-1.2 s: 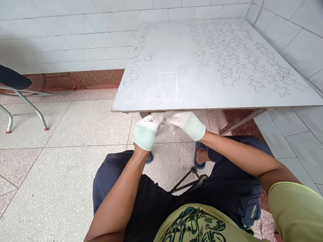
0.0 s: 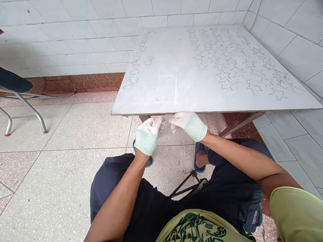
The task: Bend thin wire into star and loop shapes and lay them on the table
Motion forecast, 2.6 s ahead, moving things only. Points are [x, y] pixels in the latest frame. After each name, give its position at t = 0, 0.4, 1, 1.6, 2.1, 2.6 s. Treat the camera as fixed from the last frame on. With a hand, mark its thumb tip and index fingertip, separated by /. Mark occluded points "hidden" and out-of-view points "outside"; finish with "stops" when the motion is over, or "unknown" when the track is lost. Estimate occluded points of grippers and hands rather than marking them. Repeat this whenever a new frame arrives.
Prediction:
thin wire piece: [165, 120] [169, 122] [171, 125] [169, 129] stops
left hand: [161, 117]/[163, 125] [169, 126]/[167, 126] [175, 132]/[171, 135] [173, 133]/[170, 136] [173, 139]/[171, 141] [174, 131]/[170, 139]
right hand: [165, 121]/[171, 126] [168, 118]/[173, 125] [170, 119]/[177, 127] [168, 125]/[177, 132] [169, 132]/[178, 137] [169, 129]/[177, 136]

